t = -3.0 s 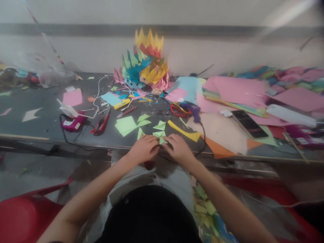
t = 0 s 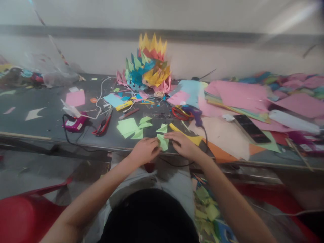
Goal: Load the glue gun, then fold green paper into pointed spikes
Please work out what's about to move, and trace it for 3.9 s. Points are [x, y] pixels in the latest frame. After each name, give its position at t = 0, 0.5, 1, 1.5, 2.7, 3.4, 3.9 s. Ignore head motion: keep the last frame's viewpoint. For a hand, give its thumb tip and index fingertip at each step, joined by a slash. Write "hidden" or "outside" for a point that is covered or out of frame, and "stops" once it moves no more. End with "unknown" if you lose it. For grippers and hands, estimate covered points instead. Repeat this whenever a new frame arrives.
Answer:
light green folded paper: [163, 142] [165, 139] [162, 136] [159, 134] [162, 147] stops
left hand: [160, 149]/[159, 148] [156, 144]/[162, 144] [158, 144]/[161, 139] [162, 140]/[165, 142] [158, 140]/[159, 141] [157, 142]/[157, 142] [156, 142]/[158, 141]
right hand: [173, 142]/[163, 139] [174, 140]/[169, 139] [168, 142]/[165, 142] [162, 145]/[162, 137] [167, 141]/[162, 141] [166, 142]/[160, 143] [173, 142]/[166, 142]

